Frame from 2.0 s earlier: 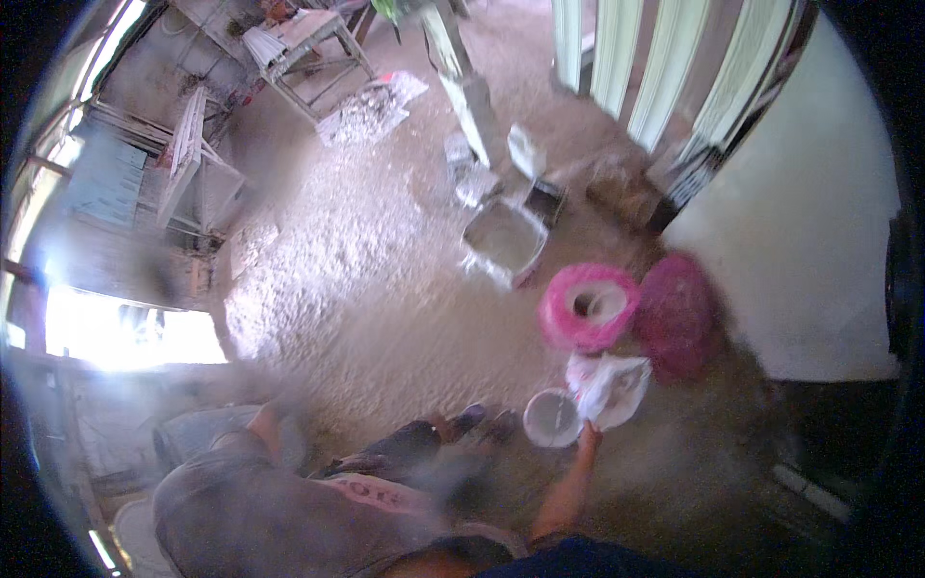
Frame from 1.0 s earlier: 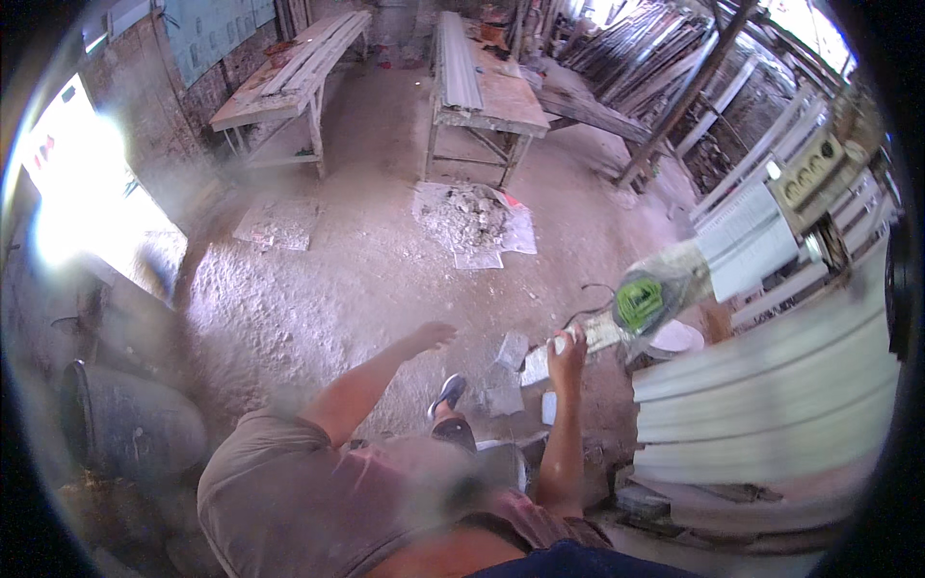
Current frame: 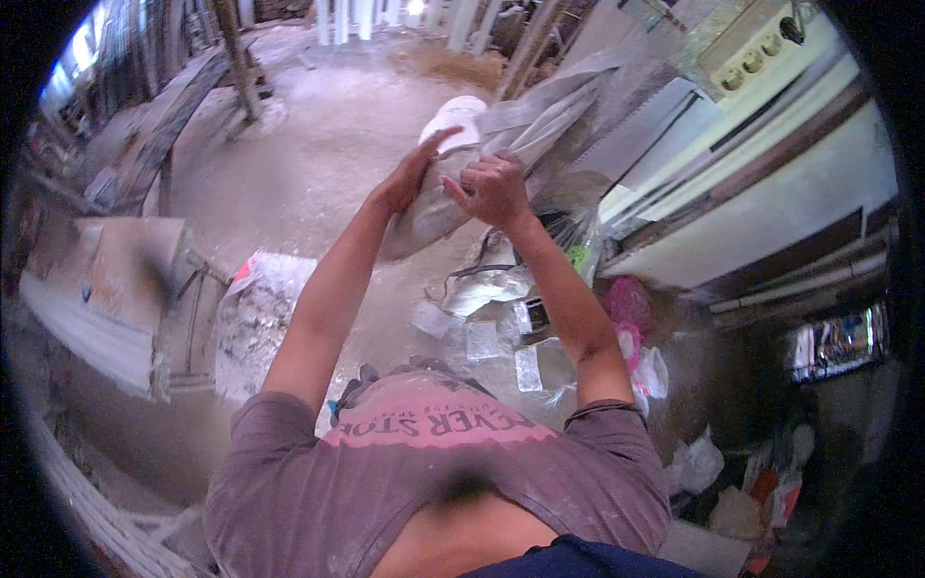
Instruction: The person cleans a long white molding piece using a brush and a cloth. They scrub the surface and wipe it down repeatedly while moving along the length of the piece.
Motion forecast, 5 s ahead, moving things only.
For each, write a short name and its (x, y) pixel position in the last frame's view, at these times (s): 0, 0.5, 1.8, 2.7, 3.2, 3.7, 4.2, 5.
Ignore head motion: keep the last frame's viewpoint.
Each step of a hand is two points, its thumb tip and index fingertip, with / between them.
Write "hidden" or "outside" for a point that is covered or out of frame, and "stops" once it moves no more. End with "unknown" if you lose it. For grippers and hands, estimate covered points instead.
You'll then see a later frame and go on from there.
grey cloth towel: (470, 171) (478, 253) (533, 224) (482, 200) (469, 157) (511, 158) (502, 175) (493, 176)
left hand: (429, 139)/(447, 132) (507, 202)/(531, 198) (493, 183)/(492, 141) (419, 56)/(446, 54) (488, 113)/(476, 92) (455, 127)/(473, 116) (469, 195)/(479, 186) (441, 234)/(470, 225)
right hand: (445, 183)/(460, 176) (586, 114)/(571, 89) (572, 208)/(545, 192) (464, 188)/(442, 175) (452, 177)/(444, 169) (467, 177)/(450, 167) (458, 203)/(441, 204) (402, 231)/(400, 222)

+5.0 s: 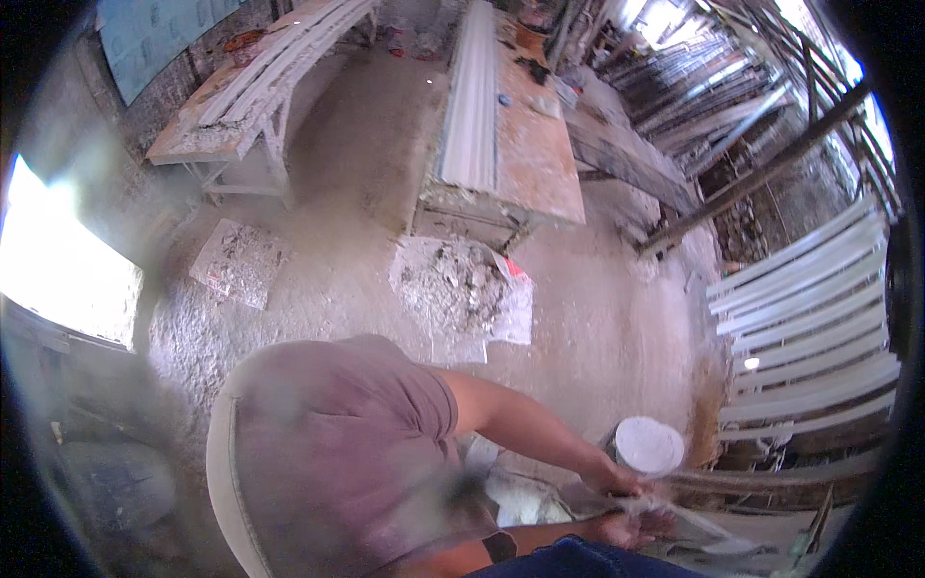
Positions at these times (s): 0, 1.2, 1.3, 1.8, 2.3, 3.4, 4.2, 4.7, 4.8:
left hand: (642, 499)/(637, 513) (239, 169)/(241, 174) (249, 167)/(251, 176) (347, 68)/(347, 73) (368, 58)/(367, 62) (394, 36)/(393, 39) (411, 31)/(409, 35) stops
right hand: (629, 465)/(631, 460) (366, 114)/(364, 111) (368, 109)/(366, 107) (398, 65)/(403, 67) (426, 66)/(431, 69) (519, 46)/(522, 49) (515, 42)/(520, 45) stops

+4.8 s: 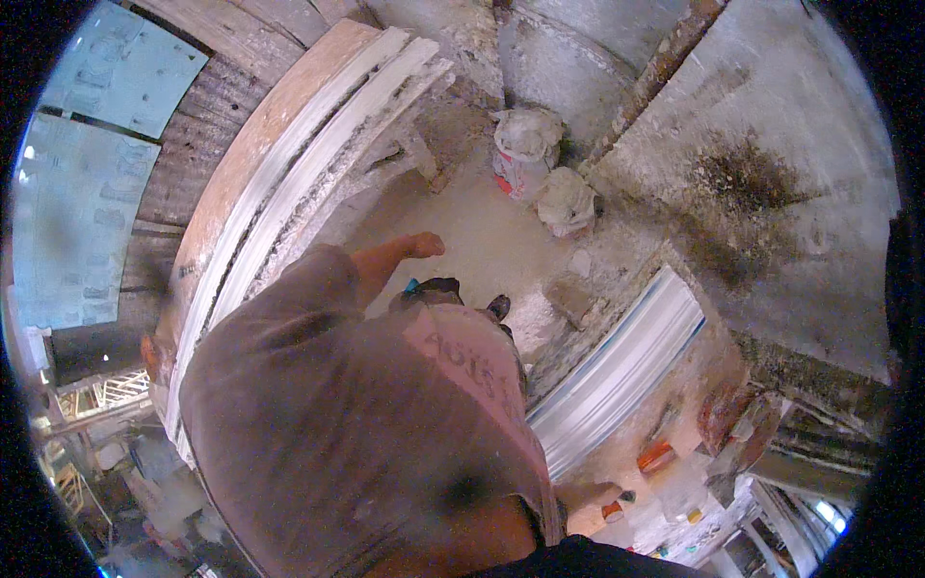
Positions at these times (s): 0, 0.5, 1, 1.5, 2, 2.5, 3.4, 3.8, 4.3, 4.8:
paintbrush with pale bristles and red-tipped handle: (663, 422) (663, 422) (643, 357) (375, 108) (357, 128) (359, 119) (388, 93) (386, 96) (386, 93) (363, 81)
small metal scraper: (624, 496) (587, 391) (500, 210) (408, 63) (426, 32) (416, 45) (452, 33) (455, 29) (433, 28) (433, 16)
left hand: (445, 253)/(441, 252) (447, 264)/(445, 263) (507, 231)/(523, 213) (377, 121)/(365, 108) (362, 134)/(345, 128) (370, 121)/(349, 121) (390, 102)/(380, 91) (391, 103)/(378, 92) (391, 101)/(378, 91) (370, 86)/(356, 78)
right hand: (634, 441)/(641, 443) (650, 440)/(658, 441) (648, 342)/(662, 327) (437, 92)/(443, 79) (463, 46)/(448, 46) (451, 54)/(438, 56) (469, 56)/(475, 58) (465, 52)/(470, 53) (450, 45)/(457, 47) (442, 36)/(449, 37)

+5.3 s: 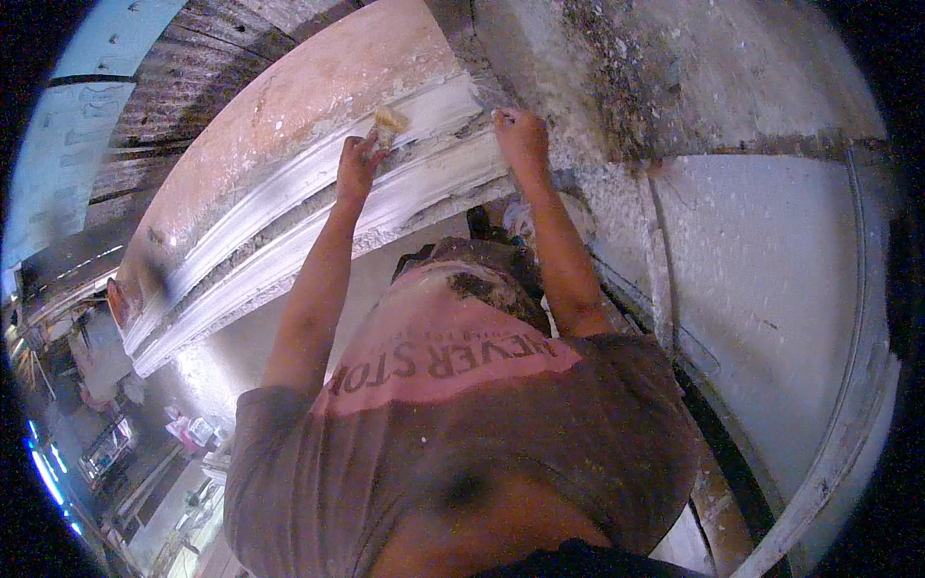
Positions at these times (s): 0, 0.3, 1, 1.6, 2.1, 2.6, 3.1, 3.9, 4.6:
paintbrush with pale bristles and red-tipped handle: (383, 131) (383, 134) (384, 134) (383, 133) (383, 129) (385, 126) (384, 136) (431, 132) (588, 236)
small metal scraper: (488, 105) (502, 117) (506, 86) (503, 86) (504, 115) (498, 115) (434, 101) (379, 138) (400, 180)
left hand: (385, 152)/(376, 132) (387, 153)/(377, 135) (385, 154)/(375, 137) (383, 156)/(374, 137) (385, 154)/(377, 134) (388, 150)/(379, 131) (378, 146)/(385, 145) (386, 182)/(387, 145) (383, 195)/(389, 185)
right hand: (498, 113)/(506, 111) (502, 118)/(509, 117) (503, 93)/(510, 92) (513, 95)/(519, 96) (511, 122)/(521, 119) (513, 119)/(522, 118) (429, 151)/(440, 115) (399, 146)/(397, 148) (570, 234)/(566, 233)

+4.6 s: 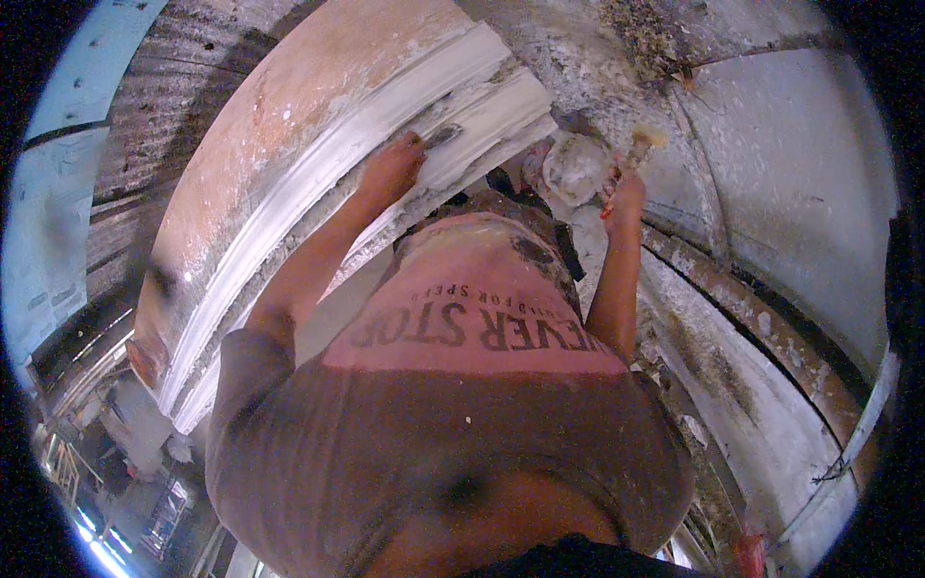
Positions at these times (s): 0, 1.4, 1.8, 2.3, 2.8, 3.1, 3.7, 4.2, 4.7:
paintbrush with pale bristles and red-tipped handle: (636, 156) (626, 164) (598, 121) (601, 134) (616, 146) (471, 112) (537, 80) (579, 120) (573, 121)
small metal scraper: (438, 137) (383, 126) (402, 111) (454, 74) (453, 93) (452, 24) (365, 106) (475, 28) (465, 31)
left hand: (423, 156)/(427, 145) (369, 143)/(368, 139) (403, 117)/(398, 114) (447, 87)/(438, 86) (449, 102)/(444, 93) (447, 40)/(443, 35) (350, 120)/(349, 113) (461, 38)/(450, 35) (455, 37)/(450, 43)
right hand: (619, 157)/(614, 158) (610, 180)/(609, 184) (586, 150)/(591, 154) (581, 154)/(580, 164) (596, 168)/(598, 171) (488, 144)/(488, 126) (554, 103)/(563, 94) (587, 150)/(599, 139) (584, 152)/(593, 142)

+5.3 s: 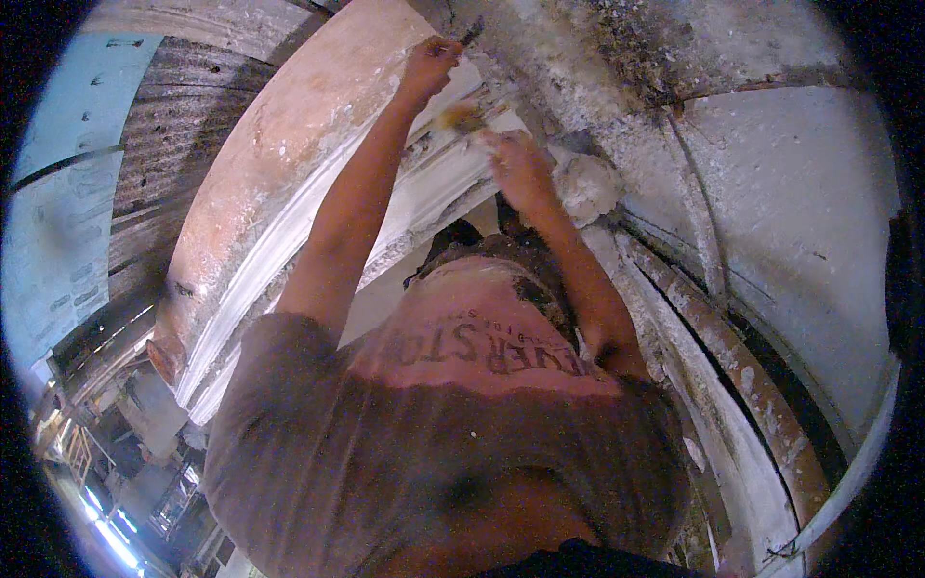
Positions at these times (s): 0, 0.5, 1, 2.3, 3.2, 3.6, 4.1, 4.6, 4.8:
paintbrush with pale bristles and red-tipped handle: (470, 127) (447, 158) stops
small metal scraper: (468, 36) (507, 76) (487, 71) (507, 77) (520, 98) (439, 102) (322, 177) (328, 166) (262, 247)
left hand: (456, 50)/(452, 54) (416, 113)/(406, 103) (383, 154)/(376, 146) (474, 55)/(464, 43) (450, 73)/(426, 47) (397, 181)/(374, 180) (336, 218)/(321, 222) (345, 214)/(327, 217) (309, 250)/(291, 254)
right hand: (492, 161)/(490, 138) (493, 97)/(504, 76) (497, 77)/(499, 61) (512, 99)/(513, 83) (526, 119)/(528, 102) (477, 109)/(461, 93) (339, 159)/(334, 156) (342, 153)/(333, 153) (272, 233)/(269, 227)

